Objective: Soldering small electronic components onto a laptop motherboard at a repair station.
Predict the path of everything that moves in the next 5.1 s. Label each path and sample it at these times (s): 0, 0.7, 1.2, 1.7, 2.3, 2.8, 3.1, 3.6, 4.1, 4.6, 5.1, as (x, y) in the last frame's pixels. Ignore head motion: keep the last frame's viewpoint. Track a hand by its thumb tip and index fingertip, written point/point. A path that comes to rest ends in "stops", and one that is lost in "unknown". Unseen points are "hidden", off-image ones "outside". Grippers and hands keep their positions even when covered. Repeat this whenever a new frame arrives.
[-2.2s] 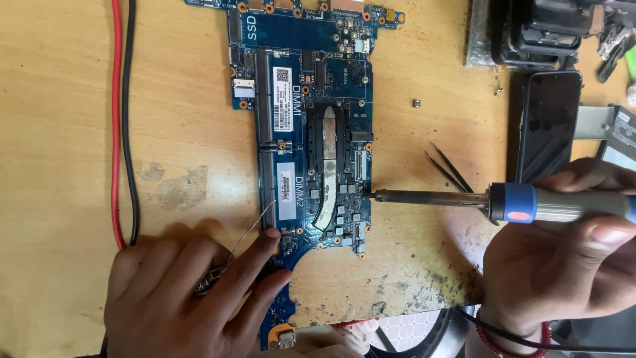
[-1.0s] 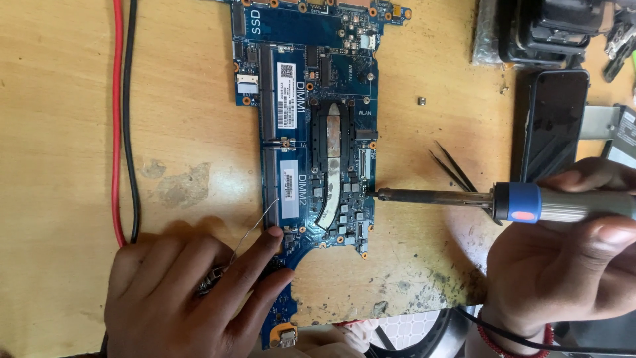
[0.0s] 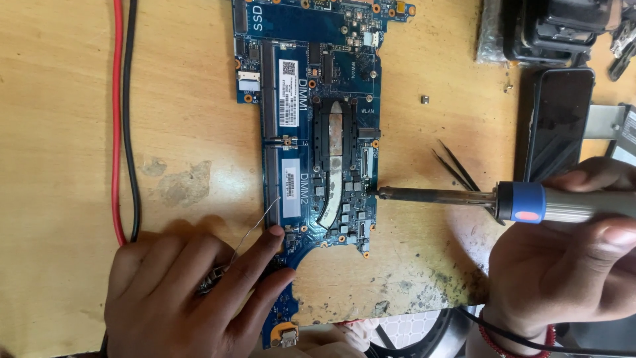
blue and grey soldering iron: (526, 202) (533, 202) (527, 202) (527, 202) (526, 201) (527, 202) (525, 202) (557, 201) (535, 194) (532, 193) (528, 192)
right hand: (623, 227)/(589, 205) (628, 229)/(593, 208) (625, 229)/(585, 208) (624, 228)/(589, 207) (624, 225)/(587, 208) (625, 226)/(585, 209) (625, 227)/(584, 208) outside/(616, 206) outside (631, 213)/(632, 174) (628, 210)/(625, 174)

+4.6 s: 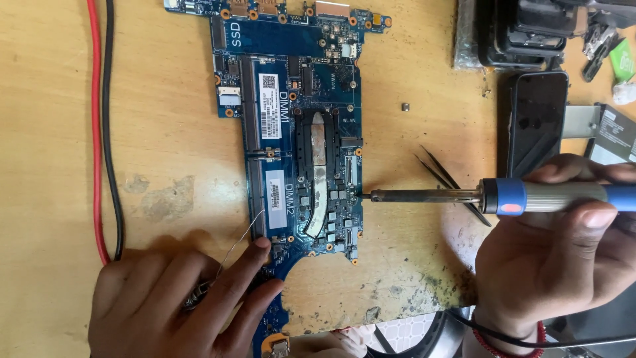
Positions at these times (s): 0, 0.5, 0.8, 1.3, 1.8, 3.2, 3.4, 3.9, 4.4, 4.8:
blue and grey soldering iron: (510, 196) (506, 195) (507, 195) (507, 194) (507, 194) outside outside outside (612, 192) (586, 223)
solder wire wound on a metal bracket: (196, 296) (197, 296) (197, 296) (197, 295) (197, 295) (169, 261) (157, 240) stops
left hand: (282, 278)/(261, 239) (283, 276)/(261, 240) (283, 276)/(261, 239) (283, 274)/(262, 238) (282, 276)/(261, 238) (236, 306)/(225, 266) (238, 336)/(248, 295) (236, 309)/(248, 269) (244, 328)/(261, 286) (309, 313)/(315, 276)
right hand: (601, 212)/(602, 174) (598, 210)/(596, 174) (600, 209)/(596, 171) (602, 208)/(598, 170) (601, 207)/(601, 170) outside outside outside outside outside

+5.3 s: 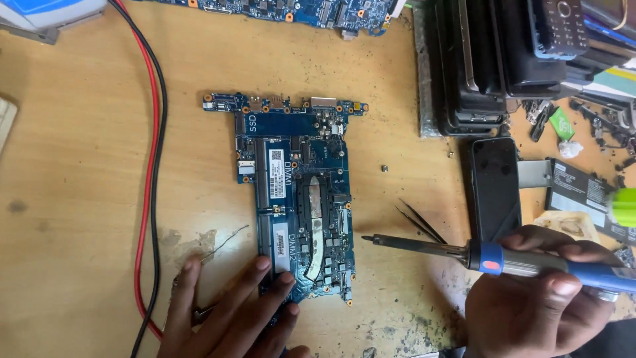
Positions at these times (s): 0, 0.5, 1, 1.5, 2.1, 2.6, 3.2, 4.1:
blue and grey soldering iron: (500, 260) (486, 257) (482, 256) stops
left hand: outside/(293, 308) (306, 350)/(294, 309) (304, 348)/(294, 306) (302, 344)/(293, 306) stops
right hand: (562, 282)/(564, 252) (541, 274)/(544, 248) (537, 270)/(542, 249) stops

